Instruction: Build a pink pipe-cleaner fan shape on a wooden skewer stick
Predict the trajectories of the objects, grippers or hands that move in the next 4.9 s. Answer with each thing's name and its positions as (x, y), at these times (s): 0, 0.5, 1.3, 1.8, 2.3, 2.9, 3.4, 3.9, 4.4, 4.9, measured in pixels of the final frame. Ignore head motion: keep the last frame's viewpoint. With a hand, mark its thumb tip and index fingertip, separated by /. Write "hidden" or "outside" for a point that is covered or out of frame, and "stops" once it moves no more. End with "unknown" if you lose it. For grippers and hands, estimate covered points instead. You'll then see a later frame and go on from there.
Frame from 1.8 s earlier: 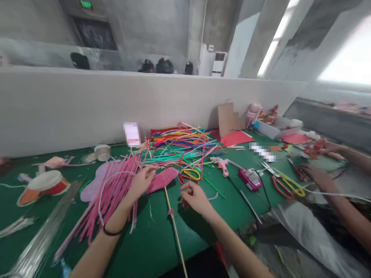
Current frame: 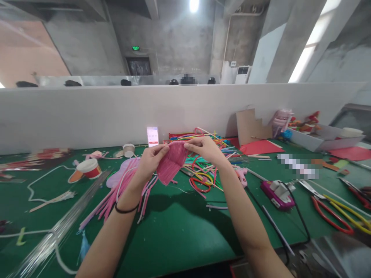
pink pipe-cleaner fan on wooden skewer: (172, 161) (172, 161) (170, 172) (169, 174) (169, 171) (170, 172) (169, 173) (163, 159) (163, 159) (164, 155)
left hand: (169, 148)/(173, 149) (169, 146)/(172, 148) (174, 151)/(175, 152) (178, 153)/(178, 156) (174, 151)/(174, 153) (178, 157)/(176, 157) (180, 164)/(180, 159) (168, 149)/(163, 144) stops
right hand: (184, 146)/(182, 149) (190, 143)/(188, 145) (184, 151)/(186, 156) (180, 154)/(181, 156) (181, 151)/(182, 154) (181, 151)/(182, 155) (180, 152)/(180, 155) (178, 152)/(174, 151) (175, 156)/(169, 153) (174, 155)/(171, 152)

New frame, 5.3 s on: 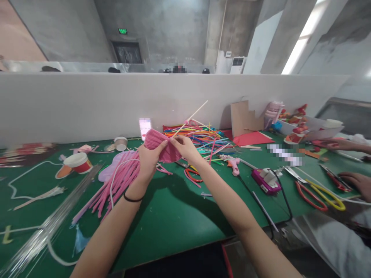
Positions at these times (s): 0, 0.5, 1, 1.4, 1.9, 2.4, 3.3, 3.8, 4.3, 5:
pink pipe-cleaner fan on wooden skewer: (162, 146) (161, 147) (160, 148) (167, 159) (168, 167) (170, 170) (169, 167) (166, 168) (155, 167) (152, 165)
left hand: (167, 142)/(162, 142) (167, 142)/(163, 141) (166, 142)/(161, 141) (163, 147)/(163, 144) (161, 165)/(160, 163) (161, 164)/(161, 162) (168, 167)/(167, 161) (165, 167)/(164, 161) (156, 163)/(157, 162) (156, 164)/(154, 161)
right hand: (170, 139)/(168, 142) (169, 139)/(171, 144) (167, 142)/(169, 145) (172, 148)/(171, 150) (187, 152)/(188, 145) (172, 165)/(170, 163) (174, 163)/(172, 161) (175, 164)/(173, 161) (168, 171)/(165, 167) (167, 172)/(167, 174)

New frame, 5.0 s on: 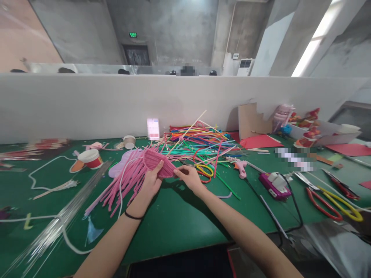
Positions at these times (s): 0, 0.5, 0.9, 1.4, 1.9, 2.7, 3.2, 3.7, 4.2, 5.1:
pink pipe-cleaner fan on wooden skewer: (160, 164) (153, 162) (153, 163) (156, 159) (157, 161) (180, 172) (182, 180) (180, 181) (178, 183) (183, 184)
single pink pipe cleaner: hidden hidden hidden hidden hidden hidden hidden hidden (137, 161) (166, 167)
left hand: (164, 163)/(162, 159) (151, 161)/(155, 160) (151, 162)/(153, 160) (156, 163)/(156, 161) (158, 163)/(157, 160) (174, 172)/(175, 168) unknown
right hand: (174, 171)/(174, 173) (199, 153)/(199, 150) (190, 176)/(191, 175) (191, 176)/(192, 173) (201, 171)/(197, 169) (194, 163)/(193, 160) (197, 163)/(197, 160) (195, 162)/(195, 160) (193, 165)/(192, 158) (199, 156)/(195, 151)

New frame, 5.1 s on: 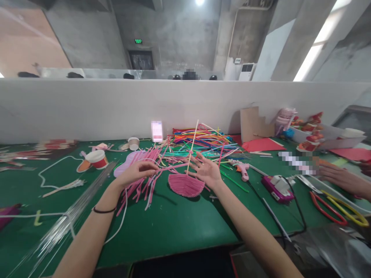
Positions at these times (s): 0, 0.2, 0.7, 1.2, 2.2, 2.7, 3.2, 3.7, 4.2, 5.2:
pink pipe-cleaner fan on wooden skewer: (186, 185) (187, 184) (188, 189) (187, 190) (181, 199) (182, 198) (181, 200) (179, 200) (179, 200) (176, 205)
single pink pipe cleaner: (169, 168) (164, 161) (165, 158) (164, 156) (177, 177) (173, 177) (171, 177) (175, 178) (177, 180) (178, 188)
left hand: (157, 172)/(159, 172) (152, 165)/(155, 162) (148, 166)/(151, 163) (141, 164)/(147, 157) (162, 176)/(167, 175) (157, 173)/(156, 174) (156, 171)/(156, 171) (166, 174)/(166, 164) (171, 177)/(175, 170) (175, 185)/(171, 185)
right hand: (202, 158)/(198, 153) (202, 158)/(200, 154) (205, 157)/(199, 156) (207, 156)/(198, 157) (189, 181)/(191, 177) (195, 174)/(196, 175) (189, 181)/(190, 180) (188, 185)/(188, 186) (186, 190)/(186, 188) (183, 194)/(187, 191)

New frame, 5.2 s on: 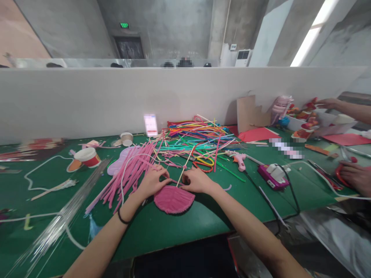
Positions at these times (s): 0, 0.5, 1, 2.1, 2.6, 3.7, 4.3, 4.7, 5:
pink pipe-cleaner fan on wooden skewer: (174, 198) (174, 199) (175, 198) (173, 193) (173, 189) (173, 188) (174, 190) stops
single pink pipe cleaner: (176, 182) (175, 180) (176, 178) (174, 176) (174, 177) (173, 171) (173, 168) (172, 167) (170, 171)
left hand: (173, 180)/(169, 179) (172, 178)/(168, 179) (172, 178)/(169, 180) (174, 183)/(173, 178) (174, 179)/(170, 178) (171, 176)/(169, 175) (168, 174)/(172, 169) (169, 173)/(169, 163) (170, 172)/(160, 160)
right hand: (181, 188)/(185, 184) (182, 180)/(182, 176) (184, 179)/(185, 177) (180, 176)/(178, 175) (180, 176)/(176, 175) (181, 171)/(178, 170) (180, 175)/(177, 174) (180, 175)/(177, 166) (180, 174)/(177, 169)

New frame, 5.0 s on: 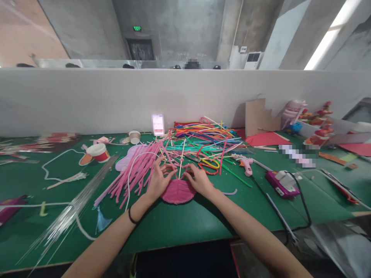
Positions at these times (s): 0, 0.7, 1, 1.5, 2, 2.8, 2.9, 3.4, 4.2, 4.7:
pink pipe-cleaner fan on wooden skewer: (179, 191) (181, 189) (182, 189) (180, 189) (181, 188) (180, 194) (180, 194) (178, 194) (180, 197) (177, 203)
single pink pipe cleaner: (175, 170) (172, 169) (172, 169) (173, 171) (175, 171) (175, 171) (174, 169) (171, 166) (178, 176) (181, 175)
left hand: (175, 171)/(166, 159) (175, 171)/(174, 169) (175, 171)/(174, 169) (174, 170)/(174, 167) (176, 171)/(175, 168) (174, 172)/(176, 172) (174, 172)/(176, 175) (172, 170)/(174, 171) (178, 185)/(181, 179) (179, 181)/(179, 181)
right hand: (185, 174)/(182, 169) (196, 177)/(197, 178) (197, 175)/(198, 178) (189, 182)/(191, 181) (189, 175)/(190, 175) (184, 174)/(181, 173) (184, 175)/(181, 174) (186, 175)/(184, 175) (183, 180)/(184, 176) (180, 186)/(181, 182)

